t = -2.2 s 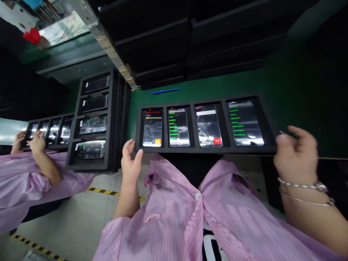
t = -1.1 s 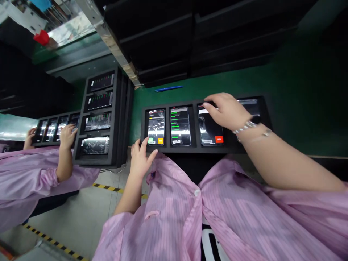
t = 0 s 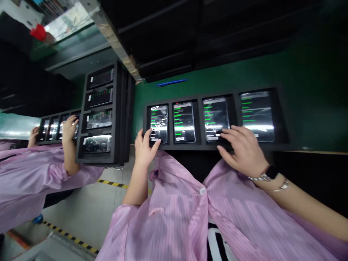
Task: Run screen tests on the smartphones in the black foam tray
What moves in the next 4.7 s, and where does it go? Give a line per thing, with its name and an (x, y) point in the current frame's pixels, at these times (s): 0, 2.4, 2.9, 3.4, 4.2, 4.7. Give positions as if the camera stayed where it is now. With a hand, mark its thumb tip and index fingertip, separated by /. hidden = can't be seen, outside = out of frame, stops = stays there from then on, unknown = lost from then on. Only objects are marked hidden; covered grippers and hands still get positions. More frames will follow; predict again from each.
black foam tray of four phones: (202, 122) (205, 122) (218, 117) (202, 118) stops
left hand: (159, 139)/(151, 129) (128, 152)/(122, 146) (151, 146)/(146, 144) (146, 143)/(144, 137) (161, 143)/(154, 132) (157, 141)/(146, 128)
right hand: (220, 146)/(220, 135) (288, 143)/(300, 134) unknown

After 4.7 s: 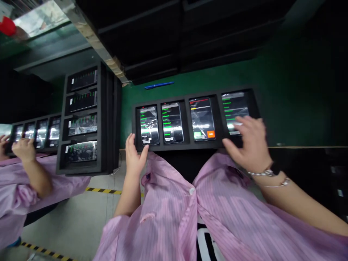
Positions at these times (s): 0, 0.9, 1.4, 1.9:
black foam tray of four phones: (188, 122) (188, 122) (190, 122) (194, 112)
left hand: (147, 146)/(135, 134) (141, 142)/(132, 132) (127, 144)/(126, 137) (138, 151)/(137, 138)
right hand: (223, 141)/(230, 125) (204, 144)/(208, 127) (281, 119)/(274, 116) unknown

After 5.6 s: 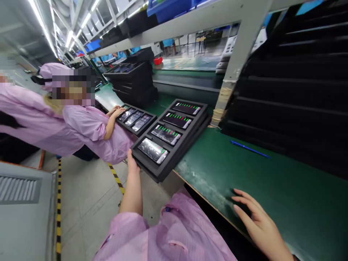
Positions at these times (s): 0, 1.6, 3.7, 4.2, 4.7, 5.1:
black foam tray of four phones: (170, 132) (298, 225) hidden hidden hidden hidden
black foam tray of four phones: hidden hidden (287, 216) (291, 210) (297, 204) (297, 204)
left hand: (129, 148)/(136, 146) (281, 65)/(277, 55) (189, 161)/(192, 162) (189, 153)/(199, 156) (231, 160)/(238, 141) (235, 158)/(243, 137)

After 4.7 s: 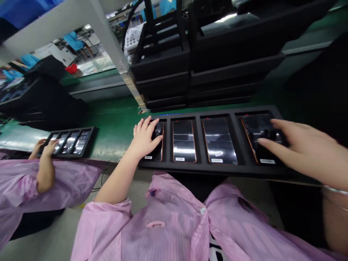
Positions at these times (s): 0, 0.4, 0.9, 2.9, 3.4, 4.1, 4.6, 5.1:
left hand: (159, 137)/(157, 121) (162, 134)/(160, 117) (195, 135)/(202, 115) (133, 148)/(136, 142) (150, 156)/(148, 143) (179, 142)/(169, 123) (179, 154)/(170, 134) (183, 150)/(175, 134)
right hand: (258, 140)/(266, 127) (251, 141)/(266, 130) (254, 142)/(258, 134) unknown

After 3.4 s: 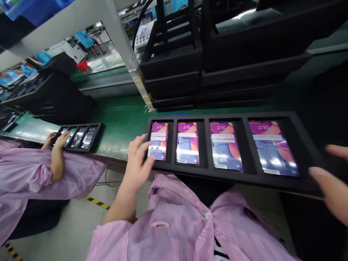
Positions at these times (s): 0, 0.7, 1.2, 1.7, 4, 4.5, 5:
left hand: (155, 155)/(153, 142) (185, 142)/(176, 122) (184, 155)/(176, 134) (188, 151)/(180, 135) (165, 164)/(158, 147) (177, 154)/(166, 131) (190, 152)/(181, 135)

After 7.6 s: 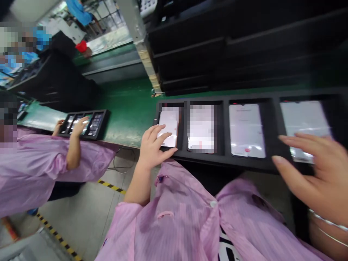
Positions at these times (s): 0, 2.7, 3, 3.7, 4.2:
blue pen: hidden (182, 98) (177, 64) outside outside
blue pen cap: hidden hidden hidden (190, 158) (156, 128)
left hand: (176, 148)/(169, 135) (179, 100)/(180, 97) (168, 83)/(163, 87) (192, 162)/(200, 159) (161, 128)/(162, 126)

